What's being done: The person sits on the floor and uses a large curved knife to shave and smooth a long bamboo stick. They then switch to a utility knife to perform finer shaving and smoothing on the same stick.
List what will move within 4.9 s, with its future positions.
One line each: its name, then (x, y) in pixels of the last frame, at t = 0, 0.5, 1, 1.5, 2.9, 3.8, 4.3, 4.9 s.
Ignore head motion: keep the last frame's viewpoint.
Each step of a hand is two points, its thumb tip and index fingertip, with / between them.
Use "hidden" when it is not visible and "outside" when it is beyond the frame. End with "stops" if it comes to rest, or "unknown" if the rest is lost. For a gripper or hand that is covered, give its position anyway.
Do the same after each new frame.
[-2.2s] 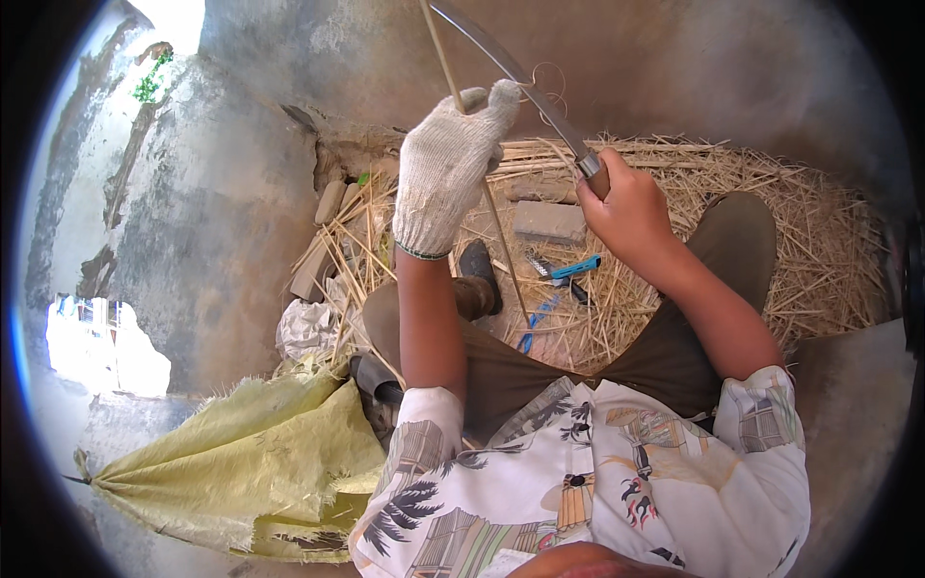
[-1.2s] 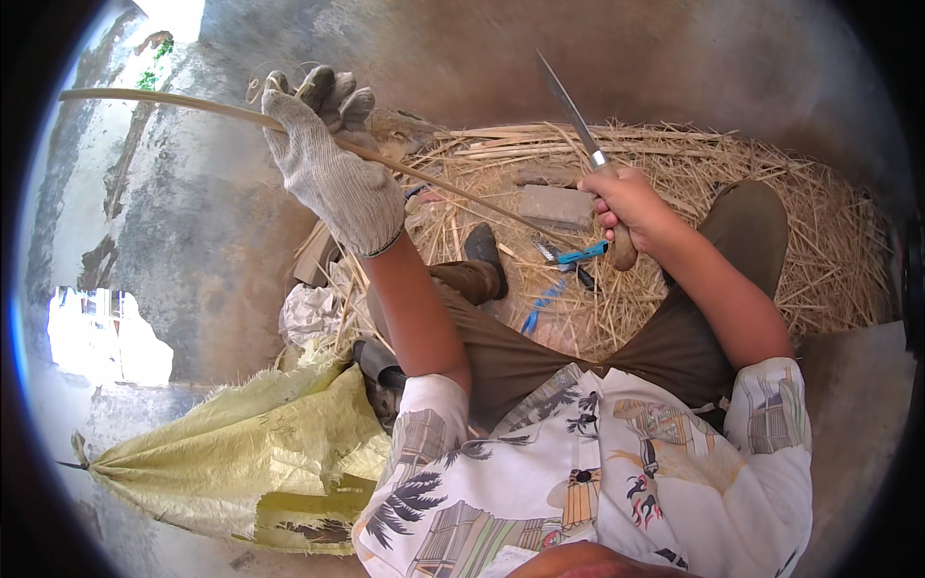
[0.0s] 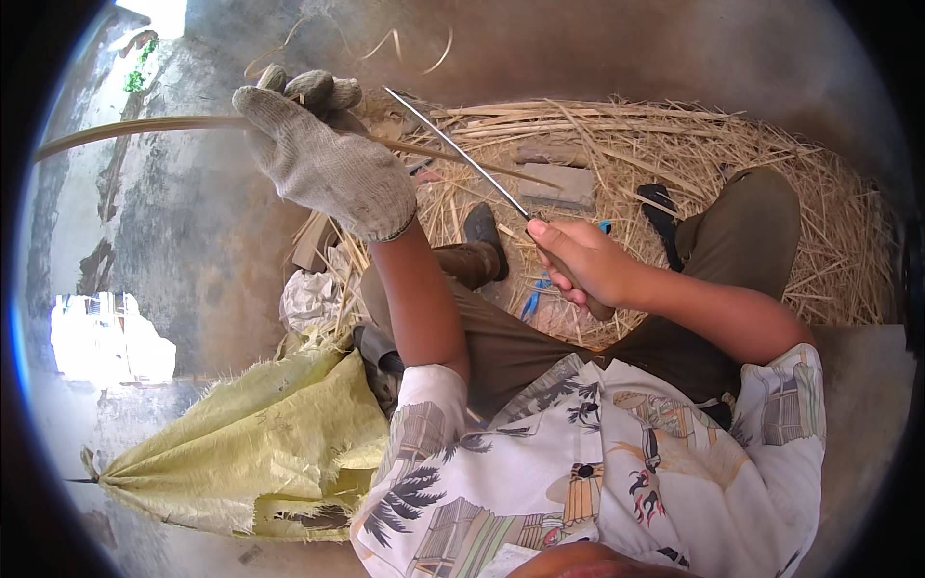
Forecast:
large curved knife: (499, 188) (484, 183) (467, 184) (470, 179) (476, 177) (489, 178) (503, 180) (562, 146)
long thin bamboo stick: (301, 127) (293, 134) (307, 146) (324, 138) (333, 119) (322, 124) (309, 116) (409, 78)
left hand: (247, 105)/(277, 79) (235, 128)/(295, 67) (221, 169)/(292, 70) (214, 160)/(307, 77) (253, 88)/(275, 72) (246, 102)/(268, 74) (248, 96)/(278, 71) (368, 14)/(385, 22)
right hand: (535, 220)/(553, 265) (533, 223)/(556, 271) (523, 232)/(546, 274) (525, 231)/(542, 271) (527, 233)/(547, 275) (534, 216)/(553, 261) (535, 216)/(555, 258) (559, 202)/(570, 219)

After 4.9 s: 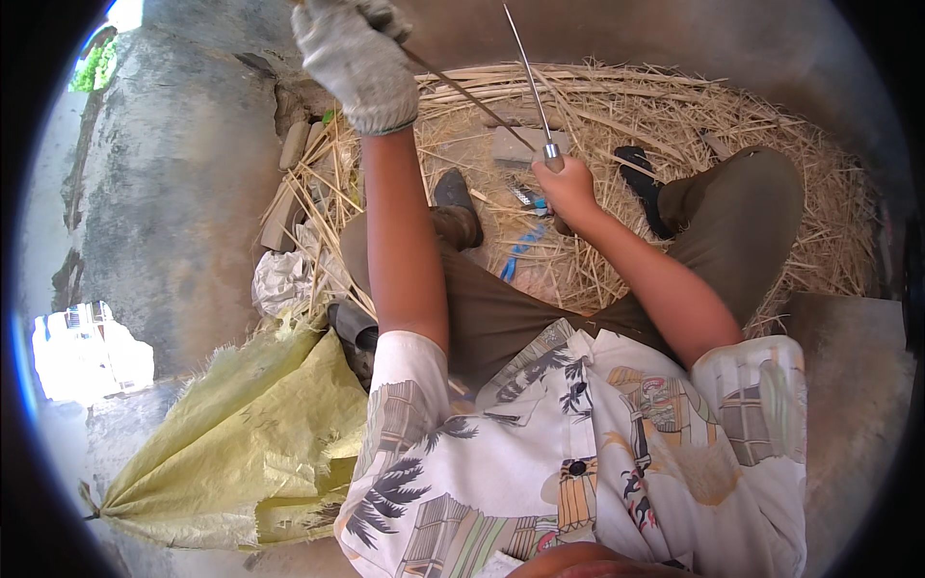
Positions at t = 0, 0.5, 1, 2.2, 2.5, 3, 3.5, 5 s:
large curved knife: (539, 108) (548, 153) (556, 93) (830, 159) (764, 167) (715, 154) (694, 156) (705, 182)
long thin bamboo stick: (379, 36) (438, 16) (334, 103) (735, 268) (696, 264) (695, 265) (694, 263) (691, 280)
left hand: outside outside (258, 100)/(286, 92) (726, 278)/(691, 299) (686, 267)/(638, 296) (683, 271)/(639, 304) (681, 269)/(644, 307) (679, 283)/(630, 319)
right hand: (537, 165)/(548, 183) (543, 198)/(546, 212) (544, 146)/(546, 160) (779, 246)/(770, 262) (778, 259)/(784, 267) (758, 240)/(767, 243) (746, 241)/(758, 242) (763, 274)/(769, 284)

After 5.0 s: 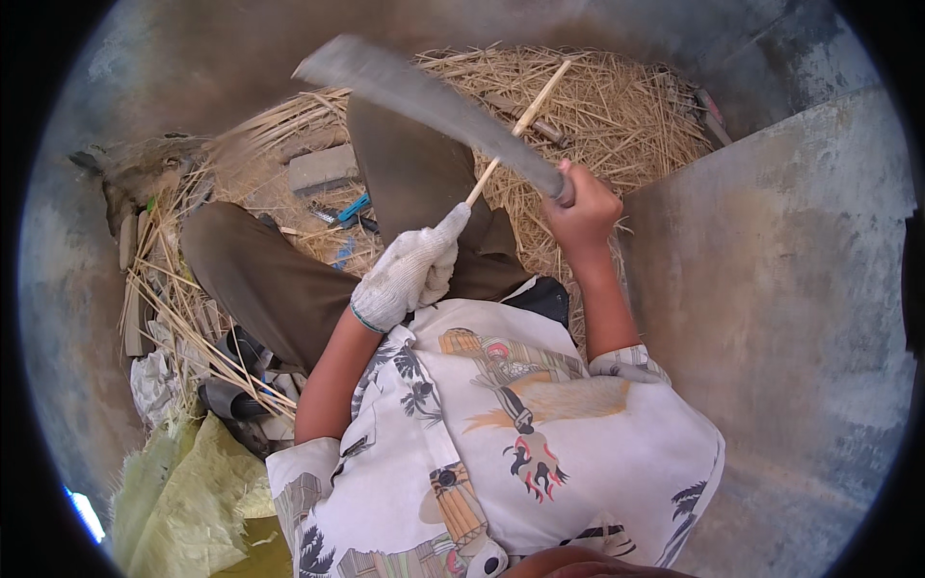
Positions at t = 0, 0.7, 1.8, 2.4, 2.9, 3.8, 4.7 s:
large curved knife: (462, 118) (489, 115) (466, 97) (468, 79) (486, 68) (488, 92) (536, 82)
long thin bamboo stick: (470, 202) (473, 213) (454, 212) (454, 208) (459, 215) (462, 221) (454, 211)
left hand: (459, 211)/(427, 265) (458, 254)/(458, 237) (446, 256)/(449, 226) (446, 258)/(440, 239) (441, 266)/(454, 221) (443, 270)/(453, 224) (431, 258)/(442, 217)
right hand: (557, 173)/(567, 178) (569, 173)/(575, 164) (543, 149)/(552, 150) (543, 136)/(551, 135) (563, 115)/(572, 120) (567, 136)/(576, 136) (555, 154)/(561, 159)

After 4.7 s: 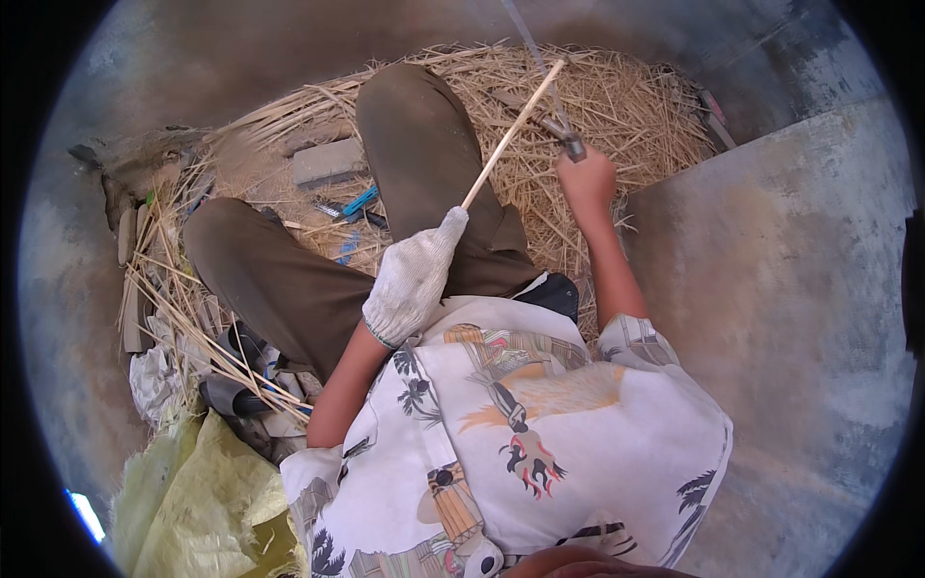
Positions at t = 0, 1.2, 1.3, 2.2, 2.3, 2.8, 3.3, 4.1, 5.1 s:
large curved knife: (546, 79) (475, 59) (476, 64) (487, 64) (527, 57) (457, 83) (447, 77) (572, 28) (490, 47)
long thin bamboo stick: (465, 207) (465, 209) (462, 213) (461, 212) (463, 214) (447, 208) (446, 211) (450, 202) (446, 203)
right hand: (564, 152)/(570, 157) (547, 121)/(554, 124) (549, 125)/(556, 130) (550, 127)/(560, 132) (554, 129)/(562, 133) (530, 126)/(540, 130) (528, 118)/(538, 123) (570, 83)/(574, 94) (528, 111)/(537, 113)

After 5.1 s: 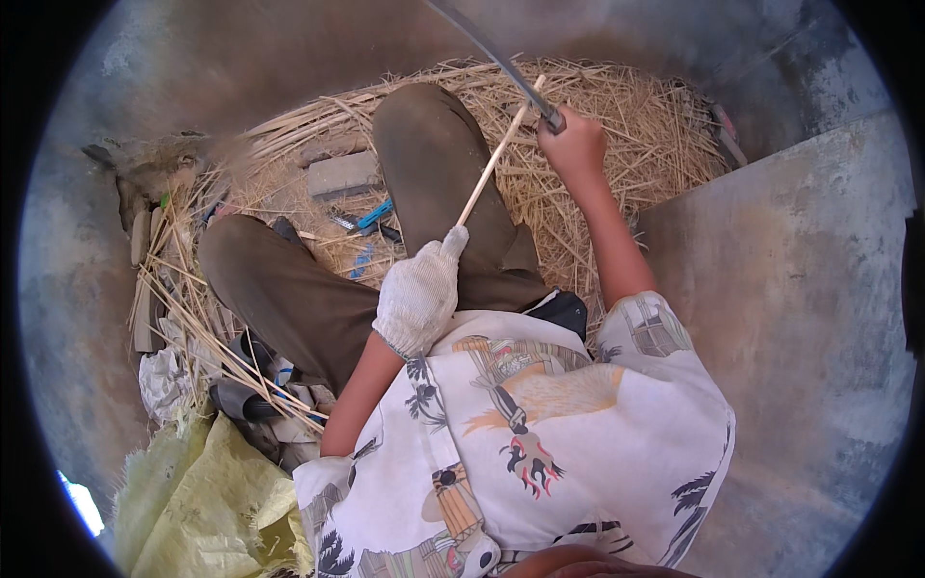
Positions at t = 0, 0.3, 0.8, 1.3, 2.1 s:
large curved knife: (506, 66) (461, 82) (467, 80) (455, 94) (460, 96)

